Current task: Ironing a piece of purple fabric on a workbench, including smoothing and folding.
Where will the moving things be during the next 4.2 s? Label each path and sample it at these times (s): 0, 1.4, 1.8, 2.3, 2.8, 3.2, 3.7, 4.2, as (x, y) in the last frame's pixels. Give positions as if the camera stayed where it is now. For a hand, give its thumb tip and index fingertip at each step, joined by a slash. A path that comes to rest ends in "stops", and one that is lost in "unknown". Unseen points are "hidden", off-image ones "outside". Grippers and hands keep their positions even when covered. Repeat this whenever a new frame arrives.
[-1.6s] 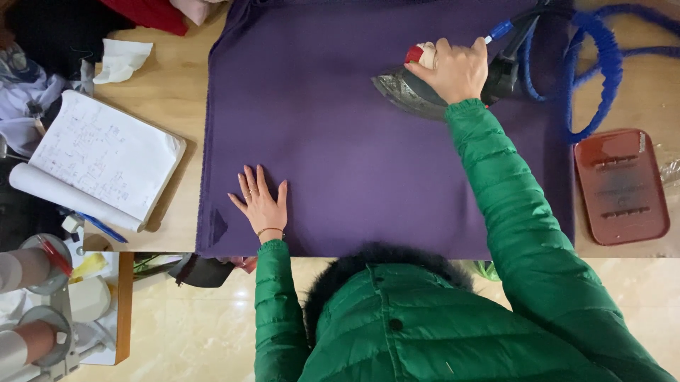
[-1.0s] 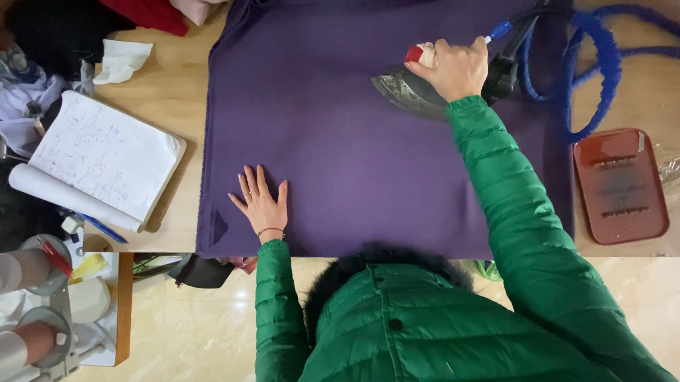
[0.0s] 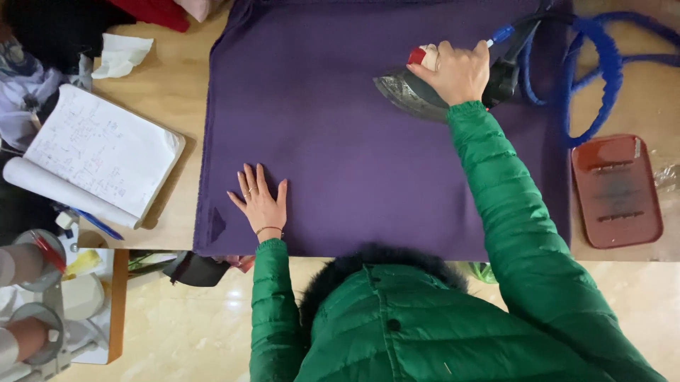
steam iron with blue hose: (443, 90) (444, 90) (445, 90) (445, 90) (444, 90) (445, 90) (444, 93) (443, 165)
right hand: (408, 63)/(445, 63) (408, 63)/(447, 63) (408, 64)/(447, 64) (408, 63)/(447, 62) (408, 63)/(447, 62) (408, 63)/(447, 62) (408, 68)/(445, 66) (408, 175)/(441, 160)

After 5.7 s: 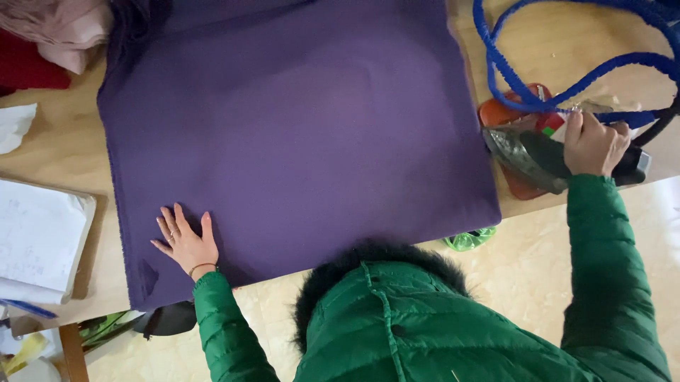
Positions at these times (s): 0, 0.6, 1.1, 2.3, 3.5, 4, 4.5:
steam iron with blue hose: (558, 156) (555, 142) stops
purple fabric: (297, 133) (297, 133) (304, 155) (315, 165) (308, 137) (310, 129) (313, 120)
left hand: (205, 215)/(176, 206) (206, 213)/(176, 205) (143, 249)/(120, 251) (169, 324)/(171, 334) (243, 200)/(218, 180) (153, 142)/(138, 136) (137, 110)/(137, 127)
right hand: (580, 110)/(576, 120) (559, 107)/(580, 103) (485, 184)/(503, 178) (492, 245)/(492, 235) (371, 153)/(365, 127) (386, 64)/(382, 50) (449, 18)/(470, 29)

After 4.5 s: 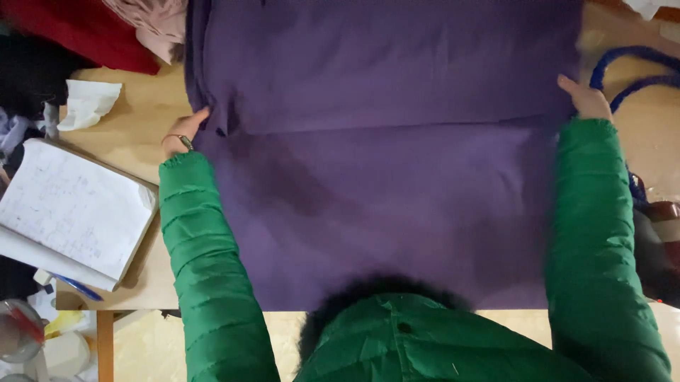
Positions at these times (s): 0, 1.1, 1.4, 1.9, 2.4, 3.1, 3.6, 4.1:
left hand: (210, 105)/(203, 118) (203, 85)/(206, 98) (212, 109)/(198, 93) (203, 105)/(195, 96) (221, 84)/(212, 90) (330, 177)/(330, 150) (331, 157)/(322, 128) (219, 104)/(192, 92)
right hand: (556, 78)/(572, 92) (526, 86)/(553, 62) (537, 75)/(561, 55) (592, 149)/(598, 135) (650, 83)/(633, 75) (628, 73)/(611, 60) (502, 99)/(502, 88) unknown

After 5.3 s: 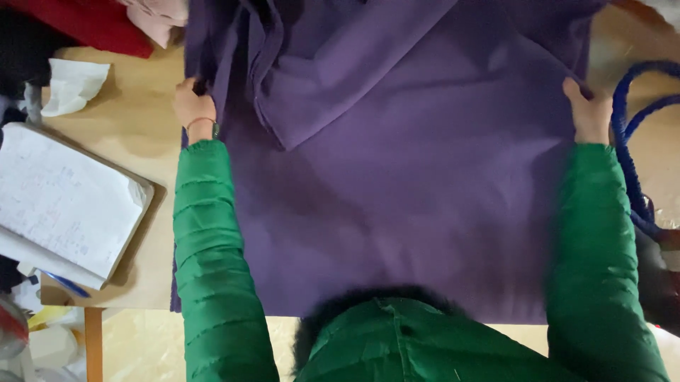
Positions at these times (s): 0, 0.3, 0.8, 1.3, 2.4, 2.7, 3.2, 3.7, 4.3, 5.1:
purple fabric: (385, 154) (386, 154) (383, 157) (380, 160) (380, 160) (380, 160) (380, 160) (373, 153) (371, 156) (372, 161)
left hand: (203, 81)/(200, 75) (184, 42)/(173, 57) (219, 73)/(201, 57) (260, 231)/(239, 210) (353, 259)/(342, 231) (396, 208)/(392, 176) (355, 124)/(325, 96) (426, 170)/(426, 136) (425, 151)/(426, 117) (443, 207)/(446, 171)
right hand: (564, 80)/(575, 81) (591, 70)/(600, 63) (577, 77)/(615, 53) (495, 236)/(508, 211) (446, 257)/(453, 233) (426, 195)/(429, 165) (515, 109)/(530, 84) (598, 88)/(602, 91) (530, 114)/(565, 95) (548, 132)/(558, 131)

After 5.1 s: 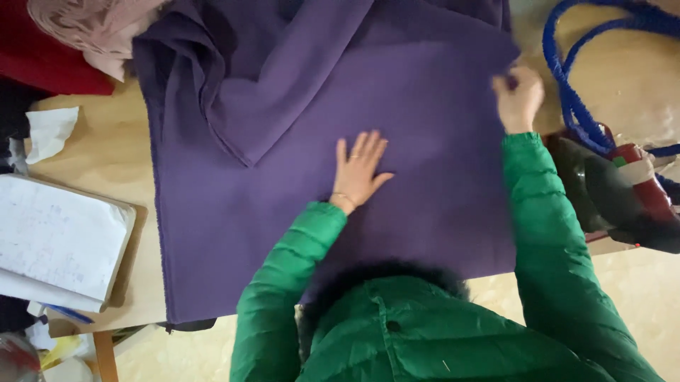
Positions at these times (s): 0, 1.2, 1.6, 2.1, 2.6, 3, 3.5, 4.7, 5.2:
steam iron with blue hose: (616, 192) (616, 192) (616, 192) (616, 192) (616, 192) (599, 168) (557, 210) (466, 125) (459, 219)
left hand: (400, 174)/(394, 139) (433, 134)/(428, 98) (428, 135)/(425, 96) (249, 244)/(221, 229) (256, 264)/(225, 253) (371, 273)/(364, 240) (369, 259)/(361, 231) (354, 219)/(332, 193) (355, 219)/(329, 192)
right hand: (482, 84)/(490, 81) (467, 47)/(491, 52) (470, 42)/(478, 18) (454, 167)/(463, 141) (494, 227)/(510, 202) (594, 151)/(628, 136) (521, 202)/(555, 175) (430, 113)/(462, 96) (424, 219)/(452, 204)

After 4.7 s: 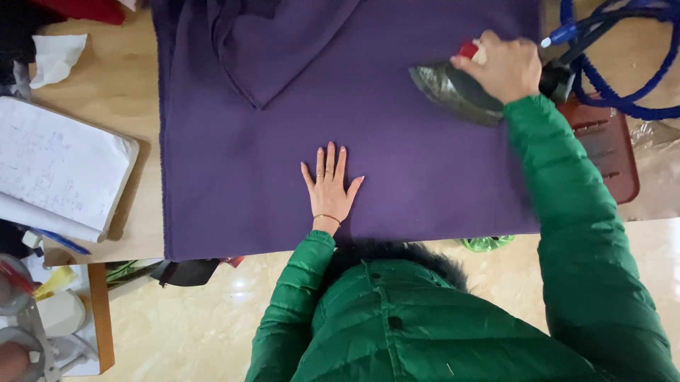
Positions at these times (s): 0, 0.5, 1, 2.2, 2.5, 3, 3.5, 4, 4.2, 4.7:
steam iron with blue hose: (483, 87) (467, 180) (455, 83) (464, 169) (480, 191) (508, 83) (495, 81) (414, 192) (389, 169) (380, 119)
purple fabric: (351, 122) (351, 122) (351, 122) (351, 122) (351, 122) (351, 122) (351, 122) (351, 122) (351, 122) (342, 104)
left hand: (361, 177)/(341, 148) (362, 177)/(339, 148) (362, 178)/(338, 149) (362, 177)/(341, 148) (362, 178)/(341, 149) (361, 177)/(339, 148) (362, 177)/(338, 148) (331, 196)/(319, 170) (274, 158)/(258, 143) (241, 34)/(240, 41)
right hand: (449, 72)/(482, 57) (433, 177)/(462, 163) (416, 45)/(457, 40) (428, 171)/(457, 158) (447, 189)/(480, 177) (478, 56)/(515, 39) (461, 70)/(494, 58) (376, 203)/(400, 185) (349, 164)/(377, 148) (340, 112)/(370, 96)

